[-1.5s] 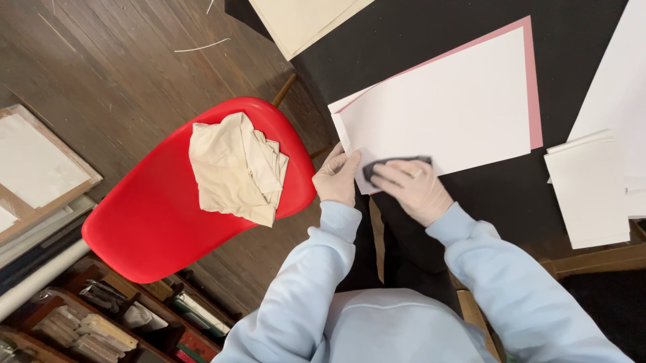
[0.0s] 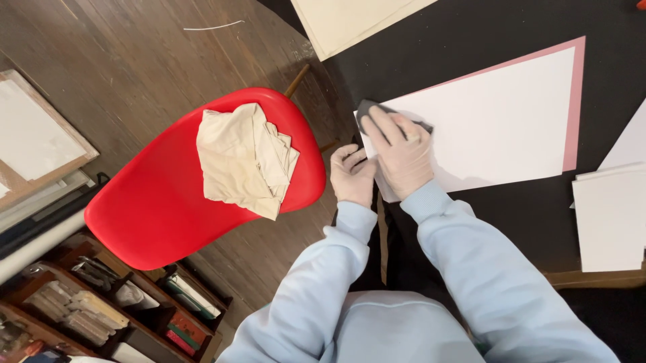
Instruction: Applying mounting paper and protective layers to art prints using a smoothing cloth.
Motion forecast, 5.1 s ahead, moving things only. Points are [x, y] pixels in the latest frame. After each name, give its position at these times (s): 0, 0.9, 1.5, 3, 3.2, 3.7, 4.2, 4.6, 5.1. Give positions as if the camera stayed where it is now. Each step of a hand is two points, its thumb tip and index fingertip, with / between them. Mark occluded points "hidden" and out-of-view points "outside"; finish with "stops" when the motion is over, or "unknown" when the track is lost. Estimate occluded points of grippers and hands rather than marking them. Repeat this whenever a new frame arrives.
dark grey smoothing cloth: [382, 115] [418, 227] [472, 248] hidden [510, 275] [469, 215] [595, 43] outside [640, 150]
white paper sheet: [474, 126] [446, 115] [437, 117] outside stops
cream protective paper sheets: [348, 18] [348, 18] [348, 18] [348, 18] outside outside outside outside [492, 90]
left hand: [373, 160]/[358, 149] [390, 139]/[403, 116] [387, 138]/[390, 109] [402, 68]/[379, 21] outside [323, 1]/outside [339, 4]/outside [346, 53]/[343, 32] [377, 144]/[373, 127]
right hand: [382, 144]/[371, 117] [394, 238]/[373, 225] [479, 232]/[477, 221] unknown

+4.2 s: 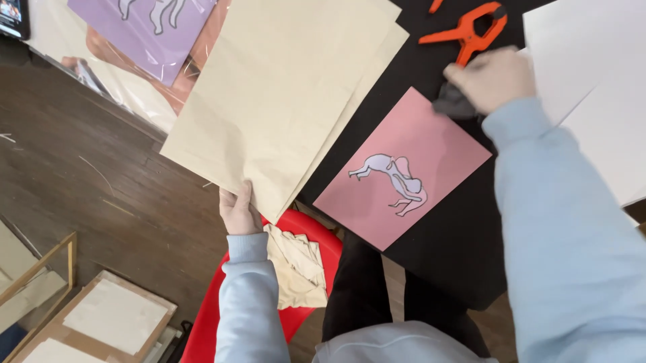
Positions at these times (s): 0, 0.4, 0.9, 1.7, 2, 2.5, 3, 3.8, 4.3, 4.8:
dark grey smoothing cloth: [456, 103] [512, 90] [547, 182] [423, 228] [464, 190] [421, 197] [424, 124] [398, 155] [432, 145] [383, 139]
cream protective paper sheets: [283, 96] [308, 124] [410, 167] [414, 147] stops
left hand: [247, 184]/[235, 167] [266, 222]/[259, 204] [342, 249]/[333, 234] [393, 204]/[372, 175] [406, 210]/[373, 176] [412, 216]/[370, 174] [410, 215]/[361, 174] [407, 216]/[361, 175] [416, 206]/[386, 165] [482, 167]/[444, 124]
right hand: [453, 73]/[470, 76] [505, 50]/[509, 60] [540, 148]/[539, 146] [409, 242]/[401, 224] [446, 198]/[440, 182] [404, 210]/[391, 194] [410, 142]/[401, 124] [368, 162]/[351, 149] [405, 156]/[392, 135] [377, 173]/[359, 148]

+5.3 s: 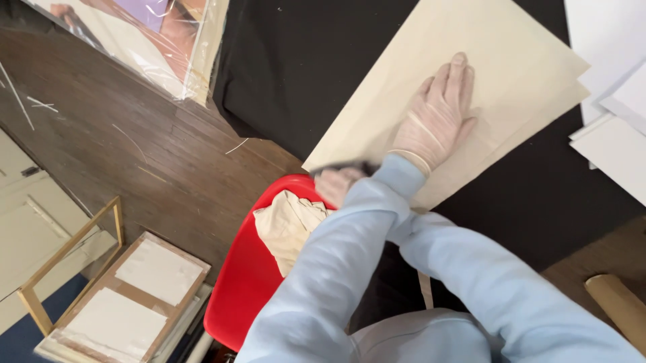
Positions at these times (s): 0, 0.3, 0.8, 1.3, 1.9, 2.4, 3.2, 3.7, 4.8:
dark grey smoothing cloth: [345, 169] [371, 152] [439, 200] [436, 195] [434, 200] [466, 164] [475, 63] [456, 49] [392, 59]
left hand: [473, 118]/[463, 65] [471, 121]/[463, 67] [477, 112]/[475, 69] [467, 107]/[470, 67] [387, 166]/[386, 132] [413, 179]/[380, 145] [425, 186]/[378, 144] [425, 186]/[379, 144] [494, 103]/[460, 60]
right hand: [333, 204]/[321, 175] [394, 217]/[384, 182] [396, 234]/[385, 220] [422, 223]/[409, 215] [420, 226]/[405, 212] [449, 182]/[439, 163] [463, 93]/[450, 67] [429, 61]/[411, 42] [418, 98]/[407, 77]

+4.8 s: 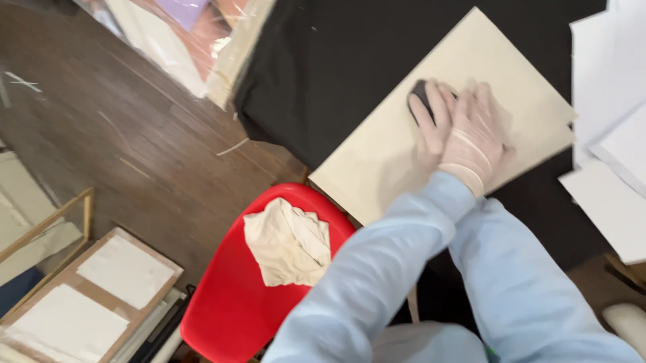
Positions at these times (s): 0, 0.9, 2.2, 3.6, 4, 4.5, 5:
dark grey smoothing cloth: [424, 99] [414, 154] [447, 253] [434, 160] [488, 128] [463, 135] [412, 127]
left hand: [515, 152]/[487, 108] [518, 153]/[510, 103] [422, 184]/[421, 150] [410, 202]/[384, 167] [412, 200]/[386, 165] [487, 156]/[465, 111] [486, 147]/[474, 106]
right hand: [445, 138]/[437, 117] [394, 196]/[382, 174] [430, 275]/[416, 260] [395, 171]/[386, 153] [450, 125]/[439, 104] [412, 137]/[402, 111] [389, 151]/[376, 131]

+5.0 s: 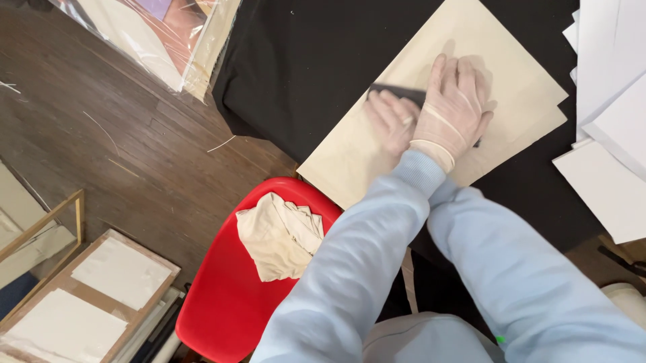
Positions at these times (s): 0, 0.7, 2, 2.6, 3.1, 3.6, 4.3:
dark grey smoothing cloth: [406, 99] [415, 185] [479, 247] [499, 251] stops
pink art print with two figures: hidden hidden [416, 171] [416, 171] [426, 184] [418, 186] [392, 298]
cream protective paper sheets: [436, 113] [436, 113] [316, 84] [248, 42] stops
left hand: [486, 113]/[472, 69] [460, 126]/[472, 82] [238, 74]/[236, 52] [270, 114]/[262, 88] [336, 176]/[329, 149] [321, 164]/[323, 148] [292, 235]/[296, 212]
right hand: [382, 125]/[368, 104] [358, 225]/[354, 215] [484, 253]/[481, 239] [480, 256]/[494, 240] [419, 244]/[435, 220] [421, 236]/[429, 213] [446, 315]/[459, 273]

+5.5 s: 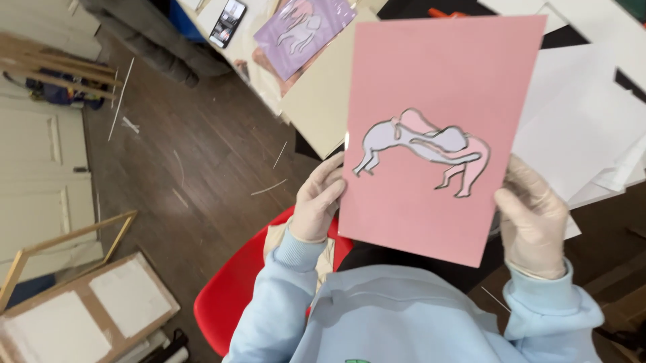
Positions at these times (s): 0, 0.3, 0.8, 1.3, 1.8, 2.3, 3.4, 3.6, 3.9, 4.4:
pink art print with two figures: [432, 136] [433, 121] [442, 126] [427, 165] [404, 154] outside outside outside stops
left hand: [341, 183]/[344, 154] [340, 176]/[344, 148] [338, 188]/[342, 156] [338, 198]/[340, 168] [341, 181]/[341, 159] [271, 98]/[283, 91] outside outside outside outside
right hand: [496, 193]/[505, 156] [499, 182]/[506, 143] [502, 199]/[514, 156] [488, 233]/[498, 193] [455, 230]/[460, 199] outside outside outside outside outside

